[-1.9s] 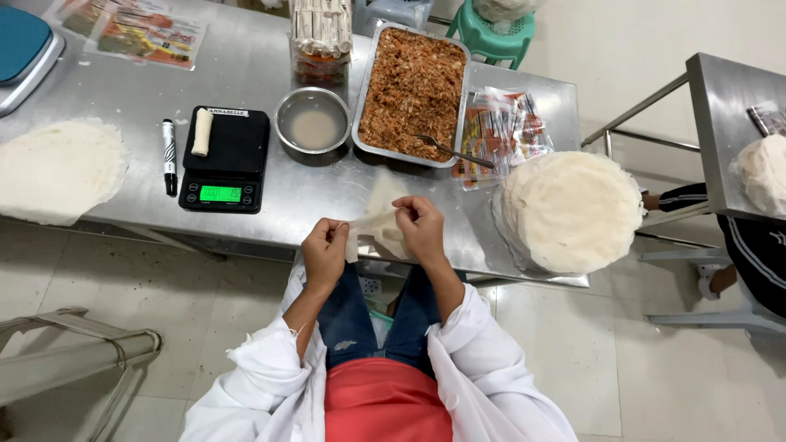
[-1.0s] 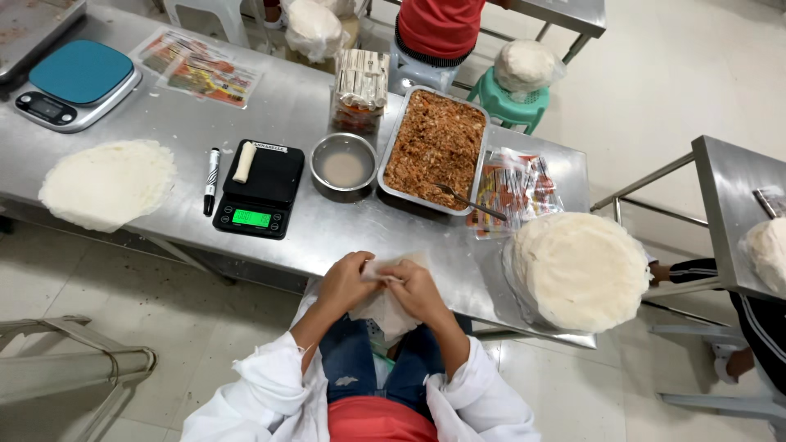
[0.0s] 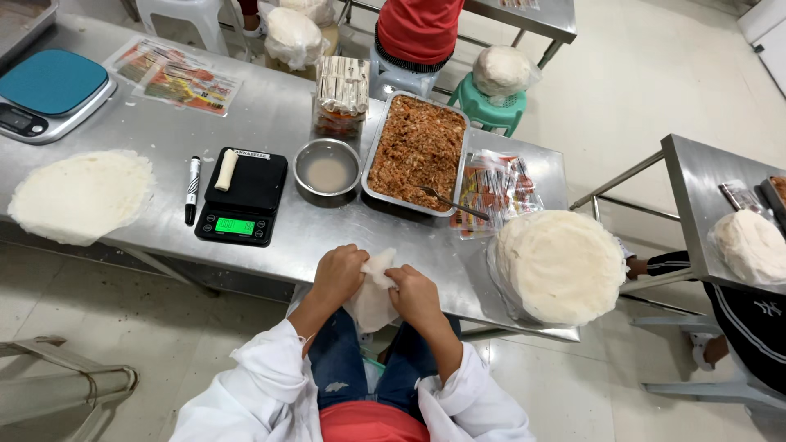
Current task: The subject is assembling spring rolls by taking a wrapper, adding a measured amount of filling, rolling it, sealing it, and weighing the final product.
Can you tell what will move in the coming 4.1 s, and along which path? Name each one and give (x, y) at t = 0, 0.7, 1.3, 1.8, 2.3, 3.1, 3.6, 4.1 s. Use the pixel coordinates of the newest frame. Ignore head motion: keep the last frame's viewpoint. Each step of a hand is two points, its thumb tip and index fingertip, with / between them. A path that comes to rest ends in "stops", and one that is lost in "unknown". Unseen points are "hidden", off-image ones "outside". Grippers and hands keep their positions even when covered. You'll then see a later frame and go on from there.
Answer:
thin round wrapper / spring roll: (375, 290) (383, 271) (377, 268) (386, 275) (384, 265) stops
thin round wrapper / spring roll: hidden (416, 266) (568, 263) stops
metal fork: (452, 204) (452, 204) (452, 204) (452, 204) (452, 204) (454, 191) (449, 205) (435, 223)
left hand: (360, 263)/(364, 263) (359, 246)/(361, 243) (359, 252)/(355, 255) (385, 274)/(391, 249) (378, 255)/(386, 246) (424, 278)/(408, 230) (362, 304)/(394, 282) (379, 303)/(380, 295)
right hand: (392, 287)/(386, 275) (441, 252)/(438, 248) (602, 252)/(615, 265) (409, 261)/(429, 214) (383, 265)/(388, 235) (470, 204)/(468, 200) (452, 213)/(451, 209) (458, 242)/(449, 234)

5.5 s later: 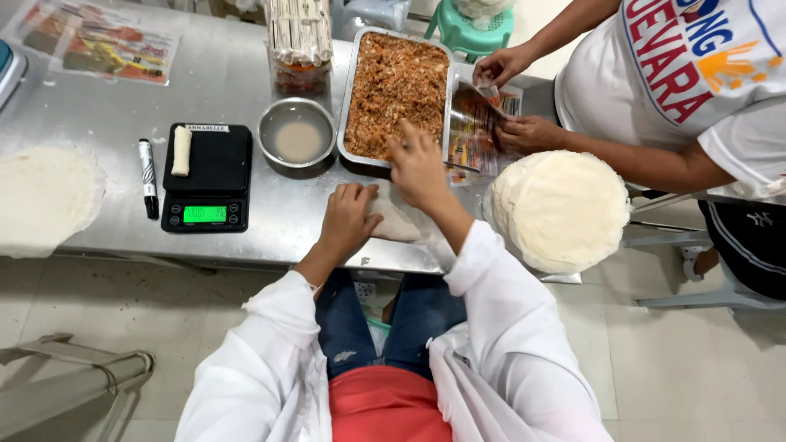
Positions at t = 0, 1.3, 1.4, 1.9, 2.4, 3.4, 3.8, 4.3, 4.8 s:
thin round wrapper / spring roll: (391, 216) (371, 215) (377, 216) (387, 232) (377, 230) (377, 230) (382, 222) (384, 209) (358, 232)
metal fork: (424, 153) (440, 157) stops
left hand: (380, 217)/(375, 188) (347, 220)/(351, 216) (363, 227)/(373, 213) (381, 250)/(386, 245) (374, 249)/(375, 228) (374, 233)/(369, 227) (374, 222)/(370, 218) (377, 214)/(377, 210) (354, 239)/(359, 226)
right hand: (396, 158)/(388, 142) (377, 232)/(365, 224) (378, 233)/(367, 229) (400, 239)/(397, 233) (392, 245)/(383, 235) (382, 230)/(383, 196) (388, 217)/(380, 190) (388, 208)/(383, 185) (357, 236)/(354, 199)

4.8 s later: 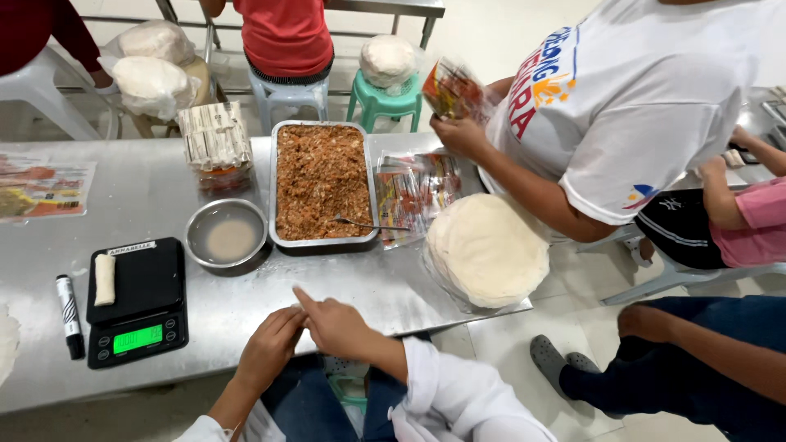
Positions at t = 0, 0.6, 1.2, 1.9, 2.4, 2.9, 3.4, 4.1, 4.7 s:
thin round wrapper / spring roll: (305, 319) (312, 322) (311, 321) (315, 301) (317, 326) (288, 296) (133, 265) (127, 262) (128, 271)
left hand: (303, 327)/(305, 313) (303, 327)/(305, 318) (317, 344)/(306, 316) (307, 307)/(311, 290) (315, 330)/(312, 321) (288, 310)/(285, 296) (155, 273)/(113, 273) (155, 267)/(101, 256) (346, 317)/(337, 293)
right hand: (306, 323)/(295, 287) (258, 276)/(250, 252) (328, 316)/(303, 307) (320, 313)/(315, 281) (331, 328)/(318, 302) (315, 319)/(311, 283) outside/(274, 405) (426, 297)/(432, 275) (456, 266)/(455, 265)

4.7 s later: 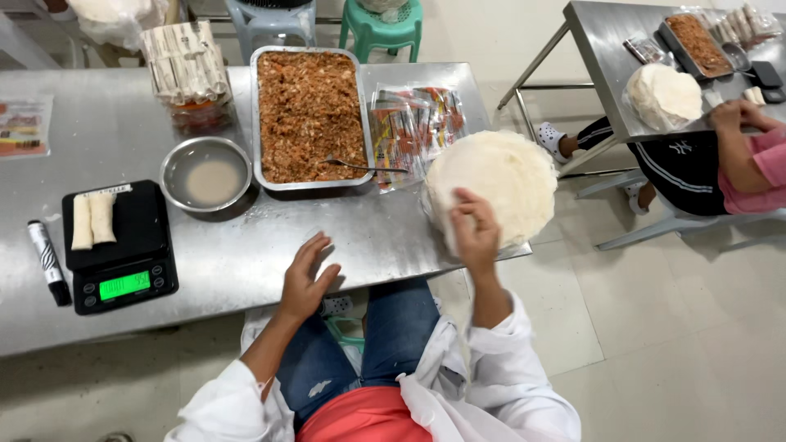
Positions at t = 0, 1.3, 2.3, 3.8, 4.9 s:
thin round wrapper / spring roll: (491, 190) (325, 272) (316, 250) (316, 250) (306, 236)
left hand: (338, 264)/(328, 240) (306, 261)/(280, 230) (359, 258)/(332, 213) (328, 274)/(325, 272) (283, 251)/(284, 248)
right hand: (453, 211)/(452, 210) (342, 256)/(326, 246) (374, 175)/(372, 159) (359, 166)/(349, 163) (313, 254)/(297, 248)

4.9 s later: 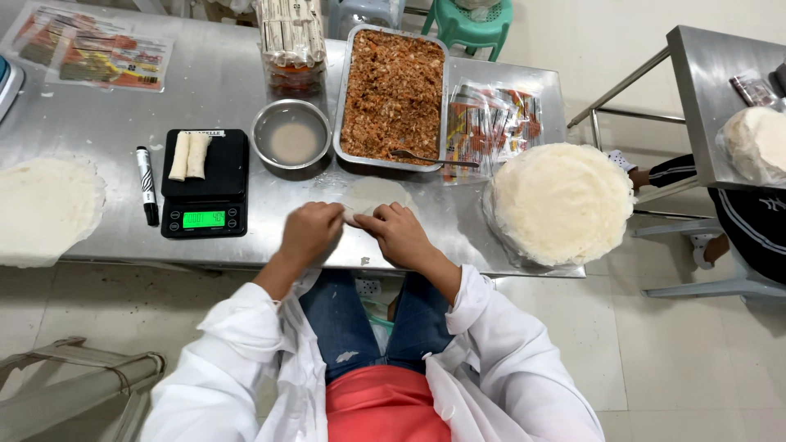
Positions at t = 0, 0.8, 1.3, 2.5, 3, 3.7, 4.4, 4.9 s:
thin round wrapper / spring roll: (368, 209) (368, 220) (368, 219) (369, 214) (344, 239) (349, 223) (343, 275) (212, 153)
left hand: (343, 218)/(344, 216) (371, 238)/(364, 220) (369, 232)/(361, 226) (365, 216)/(367, 209) (334, 239)/(338, 231) (359, 253)/(350, 210) (341, 273)/(328, 277) (224, 169)/(180, 148)
right hand: (370, 227)/(357, 219) (381, 244)/(365, 210) (371, 237)/(362, 215) (375, 217)/(365, 198) (313, 176)/(302, 153) (370, 208)/(358, 199) (364, 297)/(355, 273) (379, 227)/(380, 205)

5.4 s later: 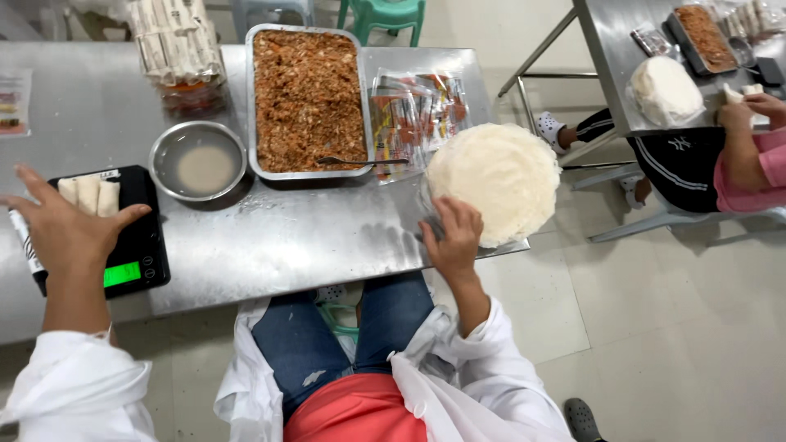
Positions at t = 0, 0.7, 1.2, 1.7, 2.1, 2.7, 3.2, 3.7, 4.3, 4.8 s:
thin round wrapper / spring roll: (494, 182) (335, 258) (315, 250) (310, 242) (310, 242) (310, 242) (305, 235) (299, 243) (323, 242) (302, 246)
metal fork: (361, 162) (361, 162) (361, 162) (365, 149) (379, 162) (364, 228) (360, 165) stops
left hand: (146, 204)/(14, 170) (320, 247)/(321, 239) (305, 245)/(310, 238) (357, 252)/(318, 201) (324, 295)/(328, 239) (312, 264)/(306, 261) (305, 256)/(305, 250) (286, 261)/(281, 257) (307, 264)/(312, 258) (305, 264)/(304, 256)
right hand: (421, 220)/(434, 198) (350, 244)/(357, 208) (313, 251)/(312, 210) (381, 147)/(381, 149) (391, 163)/(388, 159) (375, 232)/(366, 229) (317, 258)/(308, 250) (312, 259)/(307, 254) (360, 246)/(358, 243) (320, 255)/(299, 222)

